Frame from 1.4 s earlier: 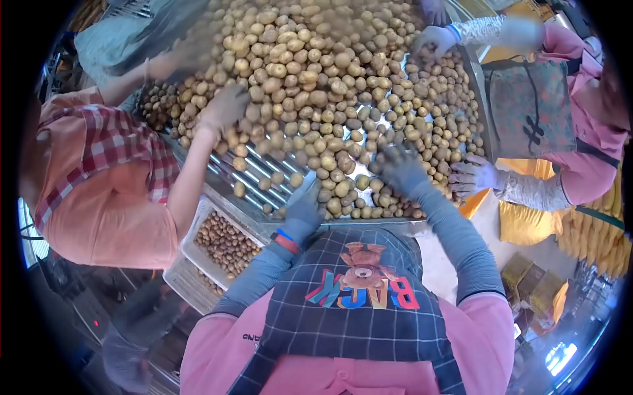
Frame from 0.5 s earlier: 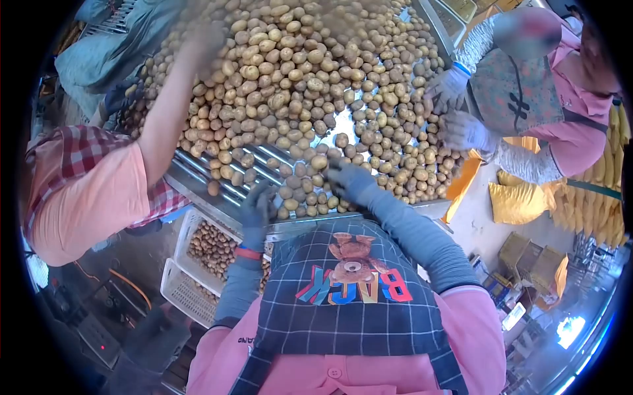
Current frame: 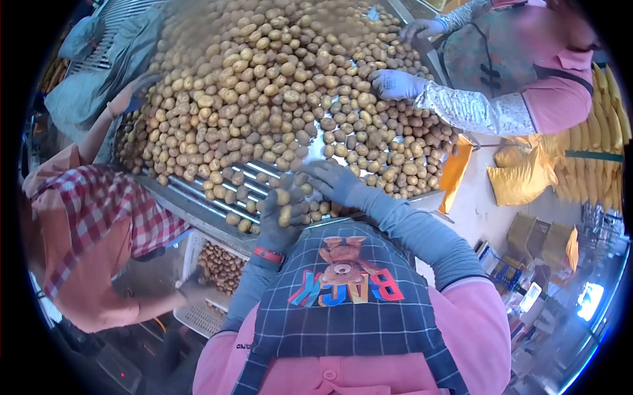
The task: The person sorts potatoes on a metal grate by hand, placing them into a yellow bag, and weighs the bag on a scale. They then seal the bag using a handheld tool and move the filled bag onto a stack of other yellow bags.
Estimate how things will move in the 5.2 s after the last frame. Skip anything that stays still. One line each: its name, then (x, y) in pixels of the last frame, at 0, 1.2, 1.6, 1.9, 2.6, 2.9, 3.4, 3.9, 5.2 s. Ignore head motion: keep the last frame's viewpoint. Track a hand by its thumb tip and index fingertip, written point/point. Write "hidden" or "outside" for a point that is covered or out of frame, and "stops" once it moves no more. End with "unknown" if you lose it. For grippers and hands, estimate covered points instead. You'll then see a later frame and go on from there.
handful of potatoes: (285, 207) (304, 202) (331, 209) (322, 206) (314, 187) (320, 169) (295, 195) (297, 196) (280, 194)
left hand: (273, 193)/(294, 179) (317, 197)/(315, 182) (337, 200)/(341, 184) (305, 185)/(330, 182) (308, 162)/(326, 161) (325, 112)/(316, 86) (315, 192)/(310, 182) (330, 202)/(309, 168) (308, 196)/(290, 175)
right hand: (316, 185)/(311, 171) (339, 193)/(332, 177) (405, 149)/(413, 141) (350, 159)/(349, 142) (342, 136)/(349, 133) (357, 79)/(364, 66) (353, 142)/(347, 134) (311, 178)/(305, 158) (305, 164)/(297, 145)

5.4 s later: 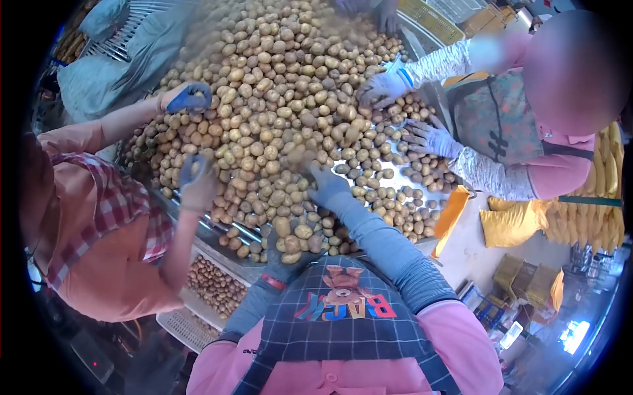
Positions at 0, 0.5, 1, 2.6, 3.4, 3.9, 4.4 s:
handful of potatoes: (296, 239) (290, 236) (308, 225) (234, 299) hidden hidden hidden
left hand: (323, 251)/(303, 224) (284, 229)/(291, 208) (288, 217)/(306, 212) (253, 340)/(253, 337) (248, 256)/(240, 244) (276, 234)/(264, 215) (289, 269)/(289, 253)
right hand: (308, 194)/(308, 167) (338, 182)/(338, 182) (338, 132)/(342, 104) (226, 299)/(222, 294) (334, 219)/(329, 202) (365, 230)/(361, 213) (328, 204)/(318, 187)

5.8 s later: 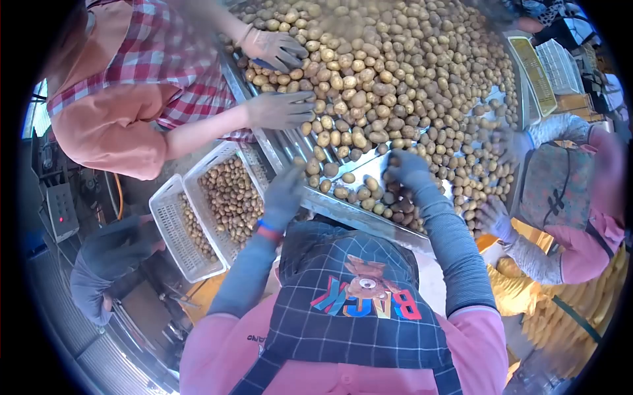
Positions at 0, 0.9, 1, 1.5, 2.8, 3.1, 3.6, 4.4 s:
left hand: (298, 183)/(296, 168) (347, 164)/(350, 157) (330, 135)/(326, 123) (312, 139)/(313, 119) (309, 109)/(302, 94) (335, 165)/(334, 147) (367, 112)/(372, 89) (375, 194)/(382, 188)
right hand: (386, 170)/(390, 159) (434, 148)/(436, 143) (427, 118)/(430, 112) (425, 170)/(428, 151) (424, 147)/(429, 135) (392, 196)/(389, 173) (396, 124)/(402, 109) (389, 167)/(391, 164)

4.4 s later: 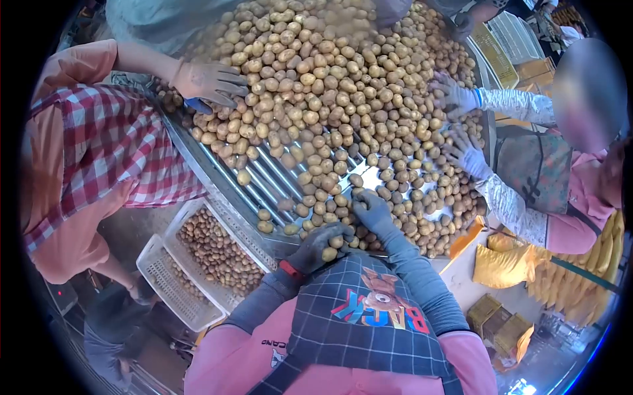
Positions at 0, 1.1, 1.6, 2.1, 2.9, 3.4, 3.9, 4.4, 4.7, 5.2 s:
handful of potatoes: (332, 248) (342, 233) (342, 211) (220, 276) hidden hidden hidden hidden hidden hidden
left hand: (344, 240)/(350, 232) (366, 247)/(368, 227) (363, 220)/(365, 203) (207, 273)/(208, 268) (287, 203)/(272, 183) (296, 170)/(291, 154) (317, 246)/(324, 233) (324, 182)/(316, 169) (318, 205)/(308, 177) (358, 228)/(360, 195)
right hand: (354, 203)/(355, 198) (417, 193)/(418, 181) (380, 183)/(393, 162) (370, 224)/(371, 207) (338, 204)/(343, 187) (392, 259)/(392, 241) (362, 228)/(356, 209) (356, 198)/(362, 176) (404, 250)/(401, 233) (391, 244)/(387, 230)

